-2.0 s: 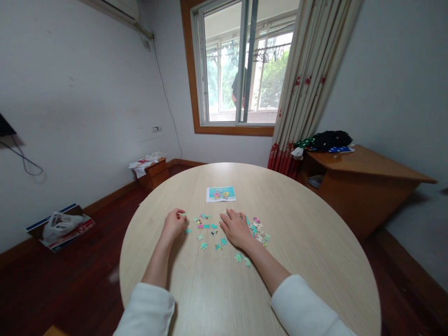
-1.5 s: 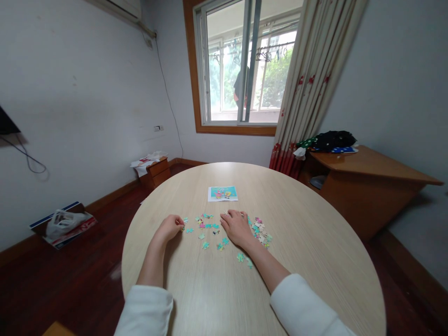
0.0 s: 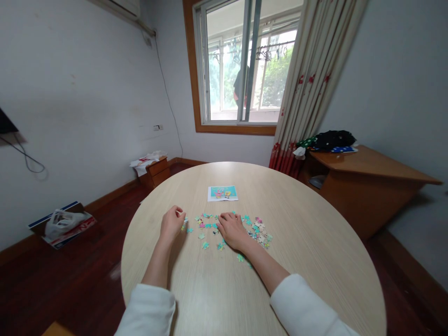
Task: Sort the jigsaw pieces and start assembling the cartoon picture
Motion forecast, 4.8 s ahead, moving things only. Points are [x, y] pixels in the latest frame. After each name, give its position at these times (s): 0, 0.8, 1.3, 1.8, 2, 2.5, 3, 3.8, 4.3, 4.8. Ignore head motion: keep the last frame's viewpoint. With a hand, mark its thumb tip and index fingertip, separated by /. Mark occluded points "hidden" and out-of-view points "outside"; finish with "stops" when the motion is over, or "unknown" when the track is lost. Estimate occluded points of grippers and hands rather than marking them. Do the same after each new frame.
pink and white jigsaw piece: hidden hidden hidden hidden hidden [255, 226] [227, 226] [216, 222] [201, 222] [192, 220]
left hand: [183, 213]/[182, 213] [189, 212]/[192, 212] [190, 212]/[193, 213] [191, 213]/[194, 214] [191, 213]/[194, 214] [195, 211]/[197, 213] [226, 218]/[226, 234] [219, 218]/[211, 228] [205, 218]/[199, 223] [194, 217]/[190, 221]
right hand: [218, 224]/[218, 222] [249, 220]/[246, 218] [257, 217]/[254, 221] [253, 233]/[250, 229] [254, 239]/[250, 235] [253, 227]/[251, 225] [234, 227]/[231, 228] [236, 221]/[229, 218] [228, 222]/[224, 221] [228, 224]/[226, 222]

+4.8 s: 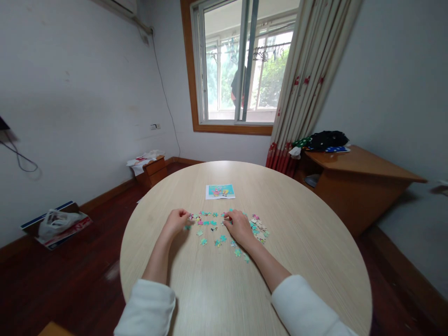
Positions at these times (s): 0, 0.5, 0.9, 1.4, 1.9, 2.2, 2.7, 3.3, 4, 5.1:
pink and white jigsaw piece: [191, 217] [190, 221] [190, 221] [190, 221] [199, 220] [209, 219] hidden hidden hidden hidden
left hand: [192, 214]/[189, 219] [189, 218]/[188, 223] [189, 218]/[189, 223] [189, 219]/[186, 223] [198, 214]/[196, 220] [209, 219]/[207, 224] [211, 221]/[209, 225] [210, 220]/[208, 225] [212, 279]/[214, 265] [214, 285]/[219, 250]
right hand: [226, 221]/[224, 219] [236, 217]/[232, 216] [246, 231]/[242, 231] [248, 246]/[247, 242] [234, 231]/[233, 232] [233, 228]/[233, 231] [232, 231]/[230, 235] [254, 218]/[250, 220] [269, 260]/[266, 240] [266, 268]/[263, 238]

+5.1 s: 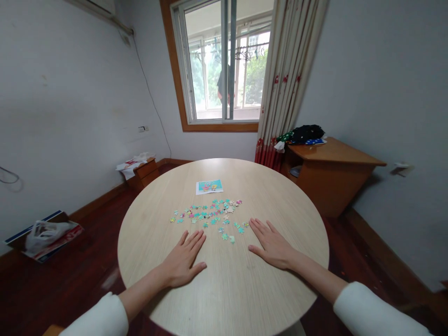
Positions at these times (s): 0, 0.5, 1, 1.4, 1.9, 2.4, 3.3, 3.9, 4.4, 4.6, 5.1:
pale turquoise jigsaw piece: hidden hidden hidden [224, 208] [221, 208] [209, 203] [197, 203] hidden hidden hidden hidden
left hand: [204, 264]/[208, 237] [193, 204]/[191, 214] [217, 205]/[214, 210] [224, 210]/[226, 212] [220, 207]/[220, 214] [207, 201]/[208, 205] [196, 199]/[196, 200] [193, 201]/[193, 204] [212, 207]/[215, 206] [220, 213]/[223, 206] [223, 217]/[226, 211]
right hand: [248, 247]/[246, 222] [242, 208]/[239, 207] [229, 211]/[227, 211] [228, 207]/[225, 210] [226, 210]/[221, 208] [237, 201]/[234, 202] [239, 205]/[237, 205] [235, 203]/[234, 206] [242, 197]/[241, 199] [242, 196]/[240, 197] [233, 205]/[232, 206]

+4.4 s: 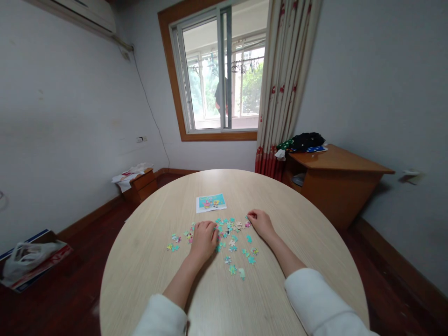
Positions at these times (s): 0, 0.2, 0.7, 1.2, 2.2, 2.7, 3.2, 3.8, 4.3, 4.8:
left hand: [215, 230]/[218, 228] [224, 237]/[227, 227] [229, 243]/[232, 235] [230, 240]/[232, 231] [224, 237]/[227, 232] [225, 240]/[229, 233] [224, 238]/[228, 235] [219, 235]/[223, 239] stops
right hand: [249, 215]/[247, 217] [248, 215]/[246, 215] [239, 226]/[237, 227] [241, 218]/[238, 220] [232, 232]/[229, 229] [237, 228]/[237, 231] [233, 232]/[235, 230] [246, 220]/[246, 224] [243, 225]/[243, 228] [241, 227]/[241, 230]

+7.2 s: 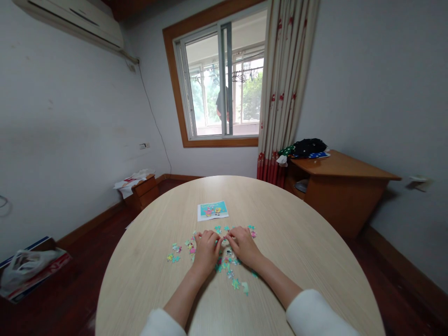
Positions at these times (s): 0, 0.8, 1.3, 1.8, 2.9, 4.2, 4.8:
pink jigsaw piece: [253, 235] [253, 235] [253, 235] [252, 233] [253, 232] [255, 230] [264, 228]
left hand: [219, 238]/[221, 242] [221, 244]/[224, 247] [217, 243]/[221, 245] [216, 243]/[220, 244] [214, 240]/[219, 243] [196, 233]/[201, 232] [188, 232]/[191, 231]
right hand: [228, 235]/[228, 240] [233, 236]/[235, 238] [258, 224]/[256, 225] [251, 237]/[251, 231] [254, 236]/[253, 234] [254, 229]/[255, 231] [238, 258]/[232, 260]

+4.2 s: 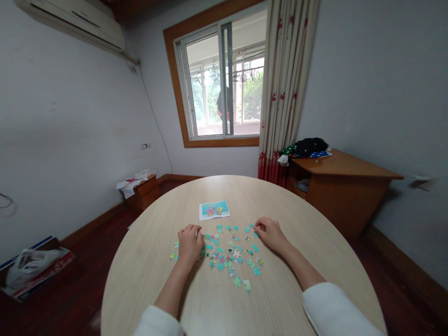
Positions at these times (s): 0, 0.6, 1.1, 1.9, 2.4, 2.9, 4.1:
pink jigsaw piece: [256, 229] [266, 227] stops
left hand: [198, 232]/[202, 231] [189, 231]/[192, 230] [190, 231]/[193, 230] [190, 231]/[193, 231] [190, 232]/[193, 232] [183, 231]/[187, 230] [216, 249]/[213, 235]
right hand: [255, 227]/[256, 230] [239, 256]/[234, 258] [237, 247]/[236, 252] [253, 236]/[250, 236] [255, 239]/[251, 232] [255, 227]/[252, 229] [233, 253]/[232, 235]

